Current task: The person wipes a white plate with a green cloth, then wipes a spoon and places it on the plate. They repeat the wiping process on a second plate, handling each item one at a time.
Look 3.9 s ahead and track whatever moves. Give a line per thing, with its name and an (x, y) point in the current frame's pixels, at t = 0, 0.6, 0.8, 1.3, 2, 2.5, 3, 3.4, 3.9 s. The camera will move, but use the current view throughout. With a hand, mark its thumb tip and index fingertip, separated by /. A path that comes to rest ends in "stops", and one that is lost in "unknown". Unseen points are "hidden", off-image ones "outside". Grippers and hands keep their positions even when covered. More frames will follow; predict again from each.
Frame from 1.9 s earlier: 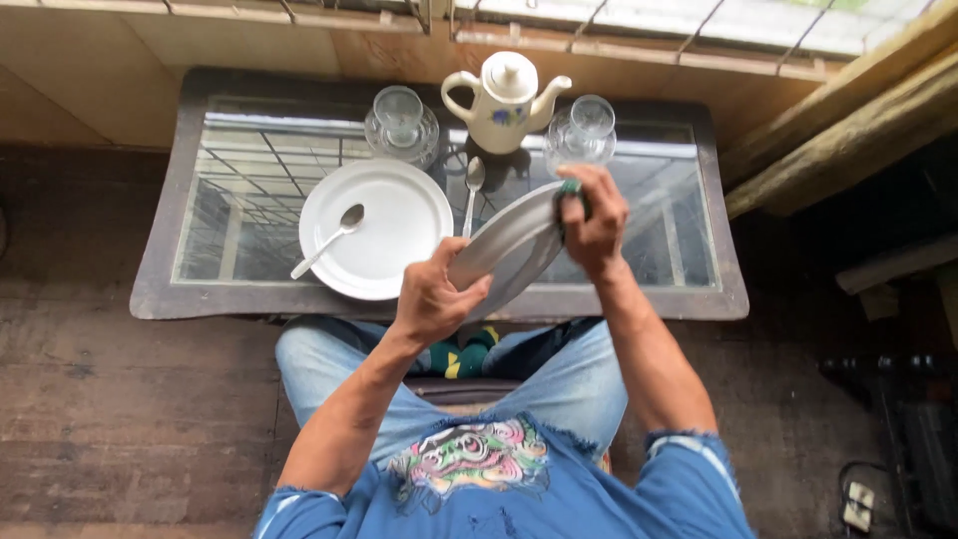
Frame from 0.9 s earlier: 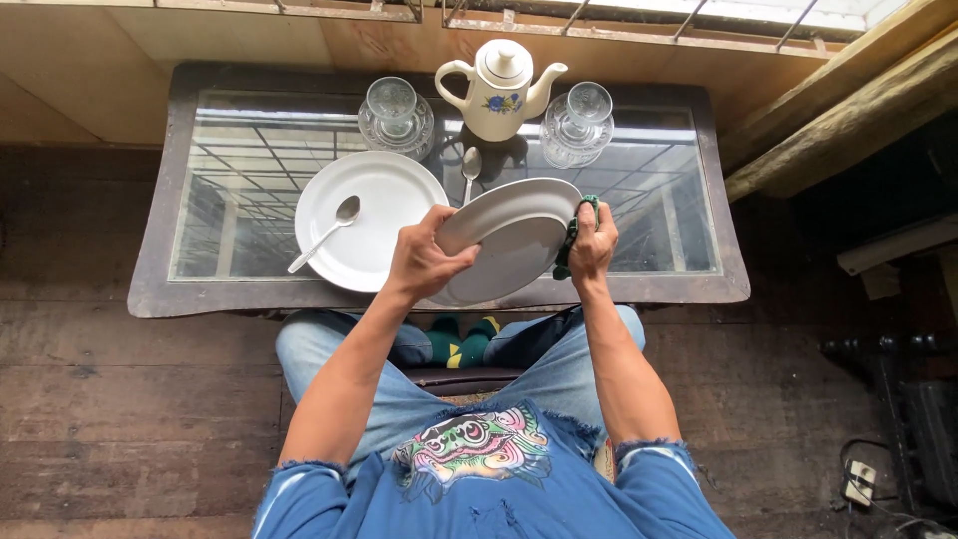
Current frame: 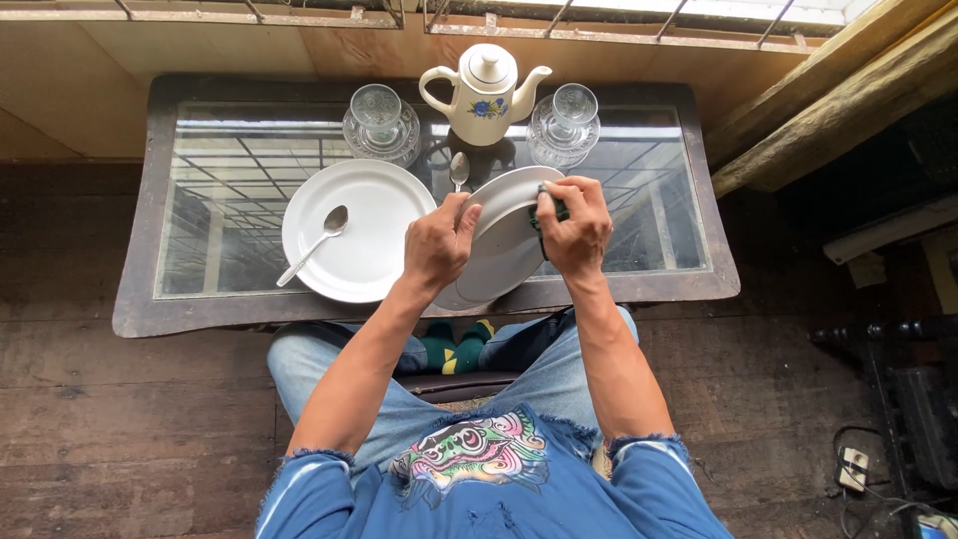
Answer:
right hand: (542, 191)/(547, 185) (550, 193)/(549, 191) (536, 200)/(533, 198) (538, 197)/(537, 195) (547, 192)/(547, 189) (553, 190)/(554, 188) (541, 195)/(541, 194) (536, 200)/(535, 197) (530, 196)/(529, 194)

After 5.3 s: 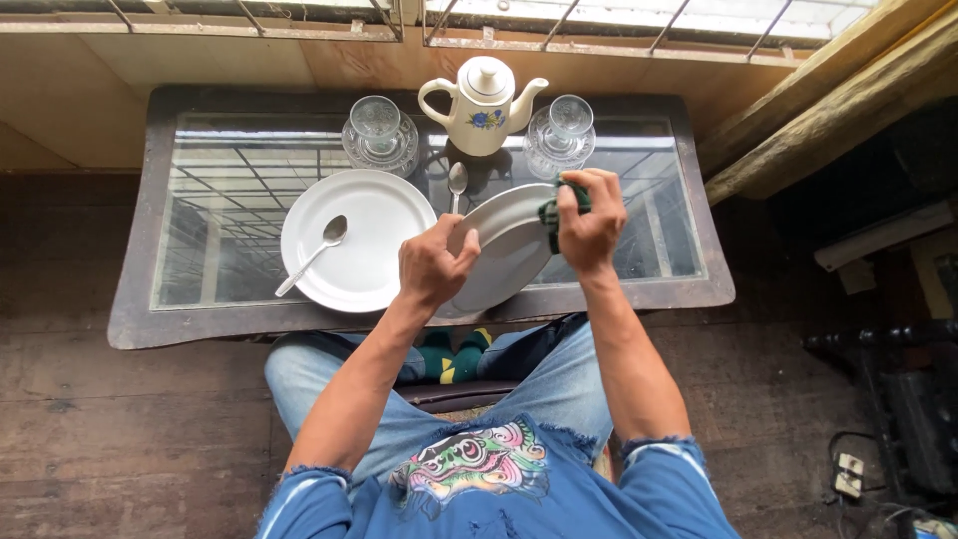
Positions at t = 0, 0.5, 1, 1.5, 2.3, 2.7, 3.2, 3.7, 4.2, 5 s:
green cloth: (557, 214) (548, 221) (553, 225) (548, 252) (541, 226) (551, 258) (575, 242) (567, 231) (550, 224) (557, 259)
left hand: (472, 233)/(466, 231) (476, 244)/(456, 247) (462, 248)/(444, 257) (457, 248)/(435, 256) (466, 255)/(443, 260) (453, 262)/(435, 267) (442, 276)/(435, 284) (442, 272)/(432, 280) (482, 210)/(457, 230) (460, 214)/(440, 238)
right hand: (567, 183)/(565, 179) (554, 186)/(549, 198) (560, 192)/(553, 198) (566, 211)/(553, 225) (535, 185)/(531, 197) (566, 211)/(545, 220) (585, 199)/(584, 221) (579, 190)/(575, 211) (554, 194)/(557, 206) (576, 218)/(562, 235)

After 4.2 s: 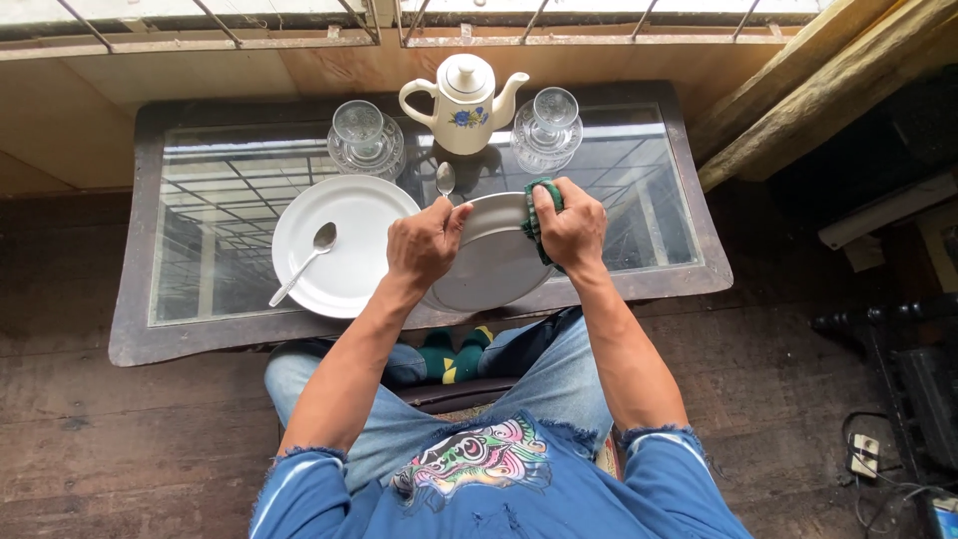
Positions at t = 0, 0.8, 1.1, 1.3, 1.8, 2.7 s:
green cloth: (537, 219) (550, 253) (534, 216) (481, 199) (547, 257) (541, 216)
left hand: (467, 209)/(445, 230) (446, 214)/(428, 238) (452, 217)/(434, 240) (453, 219)/(432, 240) (440, 220)/(424, 247) (452, 220)/(434, 242)
right hand: (540, 188)/(545, 200) (567, 210)/(554, 228) (528, 186)/(539, 195) (467, 190)/(490, 192) (571, 228)/(562, 246) (552, 187)/(548, 203)

